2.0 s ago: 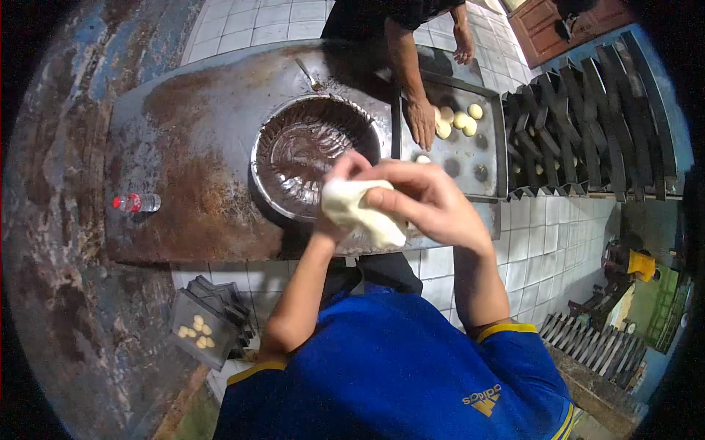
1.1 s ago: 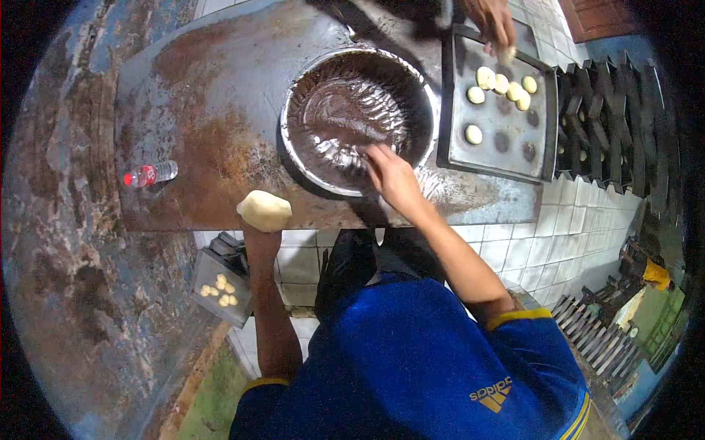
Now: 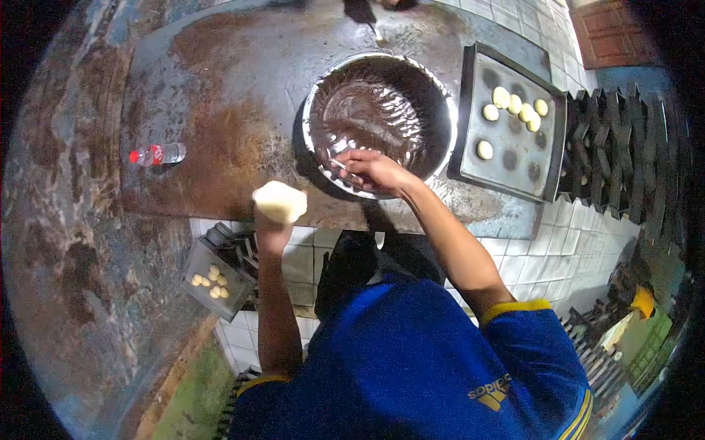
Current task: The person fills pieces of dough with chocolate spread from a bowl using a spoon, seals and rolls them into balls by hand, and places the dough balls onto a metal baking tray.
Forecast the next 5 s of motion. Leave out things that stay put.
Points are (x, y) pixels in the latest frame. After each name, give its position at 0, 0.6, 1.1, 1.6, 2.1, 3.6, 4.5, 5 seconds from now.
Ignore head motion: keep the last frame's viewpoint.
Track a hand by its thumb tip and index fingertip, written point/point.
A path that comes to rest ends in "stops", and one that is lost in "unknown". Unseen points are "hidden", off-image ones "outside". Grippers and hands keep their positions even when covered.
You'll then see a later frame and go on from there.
pale dough ball: (280, 202) (327, 183) (364, 193) (397, 224) (396, 232) (507, 198) (556, 189) (516, 161)
metal spoon: (335, 163) (351, 195) (443, 207) hidden hidden hidden hidden (604, 170)
left hand: (280, 202)/(279, 187) (351, 189)/(347, 175) (395, 206)/(393, 200) (424, 252)/(429, 215) (416, 280)/(416, 219) (562, 225)/(549, 184) (569, 195)/(567, 170) (523, 183)/(518, 144)
right hand: (348, 169)/(336, 164) (387, 225)/(366, 200) (438, 215)/(448, 200) (419, 274)/(418, 223) (432, 259)/(427, 242) (552, 230)/(537, 203) (591, 211)/(592, 181) (527, 170)/(523, 154)

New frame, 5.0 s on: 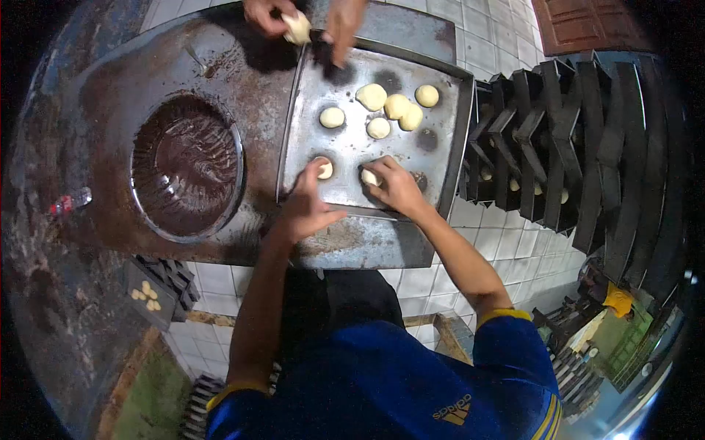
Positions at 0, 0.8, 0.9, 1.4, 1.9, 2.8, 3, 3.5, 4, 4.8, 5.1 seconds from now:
pale dough ball: (426, 96) (426, 96) (424, 95) (396, 152) (229, 225) (171, 247) (136, 238) (121, 256) (113, 262) stops
metal spoon: (319, 252) (319, 252) (319, 252) hidden hidden (262, 244) (239, 258) (156, 182) (165, 197) (159, 201) (168, 206)
left hand: (342, 216)/(327, 162) (248, 288)/(224, 267) (248, 285)/(223, 264) (289, 200)/(294, 187) (124, 216)/(180, 191) (163, 268)/(147, 246) (139, 257)/(128, 241) (119, 261)/(107, 251) (108, 266)/(104, 256) stops
right hand: (373, 191)/(369, 168) (437, 106)/(430, 87) (434, 104)/(423, 90) (398, 167)/(394, 147) (166, 237)/(180, 233) (269, 244)/(278, 240) (244, 264)/(247, 260) (174, 188)/(168, 172) (177, 201)/(176, 188) (174, 204)/(166, 195) (179, 209)/(176, 203)

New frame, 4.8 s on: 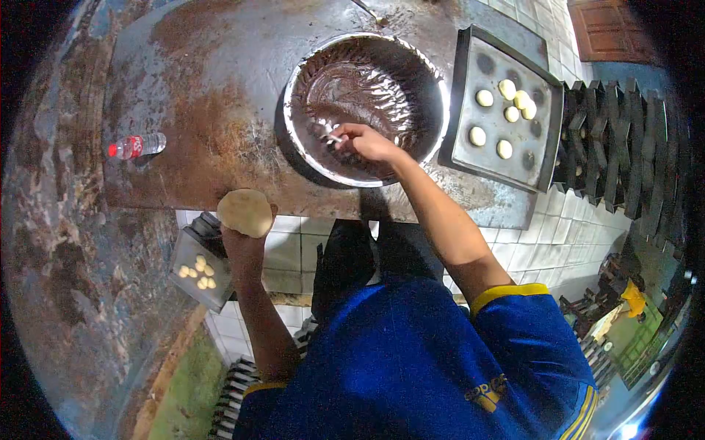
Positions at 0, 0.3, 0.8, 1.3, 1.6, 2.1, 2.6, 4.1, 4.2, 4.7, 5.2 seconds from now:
pale dough ball: (246, 212) (245, 211) (288, 172) (333, 160) (355, 161) (497, 214) (539, 205) (587, 200) (593, 204) (563, 179) (561, 170)
metal spoon: (333, 137) (337, 147) (294, 193) (386, 199) (446, 198) hidden hidden hidden hidden (508, 201) (508, 201)
left hand: (269, 212)/(248, 201) (270, 209)/(245, 199) (313, 179)/(298, 162) (349, 166)/(348, 155) (390, 168)/(385, 160) (523, 236)/(520, 214) (568, 232)/(565, 207) (630, 226)/(635, 213) (633, 228)/(637, 214) (587, 188)/(596, 169) (565, 186)/(571, 143)
right hand: (346, 145)/(330, 135) (346, 152)/(335, 147) (346, 205)/(311, 177) (408, 221)/(391, 191) (444, 210)/(441, 198) (524, 261)/(540, 205) (579, 226)/(574, 207) (605, 222)/(602, 191) (614, 219)/(615, 195) (592, 216)/(591, 203) (572, 175)/(571, 166)

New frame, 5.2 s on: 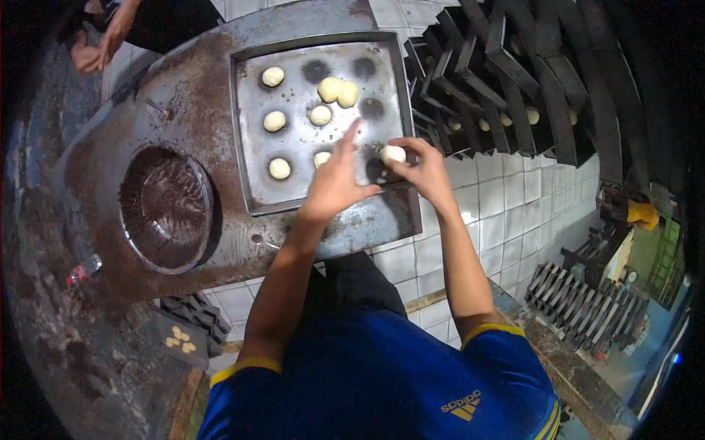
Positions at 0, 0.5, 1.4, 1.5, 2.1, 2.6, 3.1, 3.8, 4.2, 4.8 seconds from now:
pale dough ball: (393, 155) (386, 155) (376, 155) stops
pale dough ball: (347, 93) (347, 93) (360, 130) (365, 136) (233, 211) (159, 307) (162, 293) (149, 306) (148, 304) (146, 310)
metal spoon: (268, 243) (268, 243) (268, 243) (268, 243) hidden hidden (237, 267) (170, 228) (169, 246) (172, 230)
left hand: (377, 187)/(354, 121) (252, 278)/(222, 249) (335, 108)/(339, 88) (346, 105)/(348, 108) (162, 195)/(202, 181) (178, 325)/(151, 288) (170, 304)/(153, 292) (154, 312)/(140, 303) (153, 310)/(139, 302) (151, 315)/(135, 310)
right hand: (389, 163)/(391, 147) (351, 158)/(376, 128) (370, 139)/(362, 122) (372, 151)/(367, 130) (204, 198)/(211, 193) (114, 319)/(121, 295) (236, 273)/(237, 265) (179, 231)/(178, 222) (176, 247)/(174, 240) (181, 235)/(177, 224)

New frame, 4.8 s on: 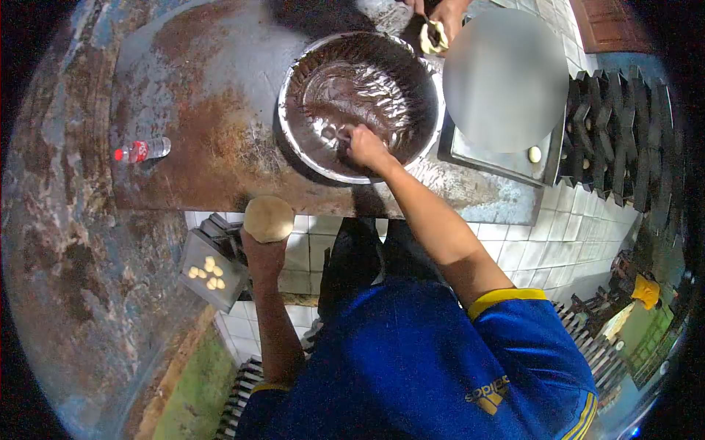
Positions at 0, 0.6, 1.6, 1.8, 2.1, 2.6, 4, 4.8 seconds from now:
pale dough ball: (269, 219) (280, 182) (364, 193) (394, 220) (386, 225) (392, 231) (640, 197) (596, 130)
metal spoon: (340, 135) (298, 169) (425, 201) hidden hidden hidden hidden hidden
left hand: (290, 226)/(253, 213) (305, 182)/(288, 170) (387, 206)/(382, 188) (407, 231)/(408, 206) (394, 253)/(404, 203) (389, 221)/(394, 177) (653, 218)/(657, 181) (589, 146)/(589, 105)
right hand: (350, 144)/(346, 132) (335, 182)/(310, 168) (414, 217)/(425, 176) (395, 257)/(405, 190) (404, 239)/(403, 212) (386, 265)/(390, 209) (630, 200)/(633, 166) (597, 136)/(597, 124)

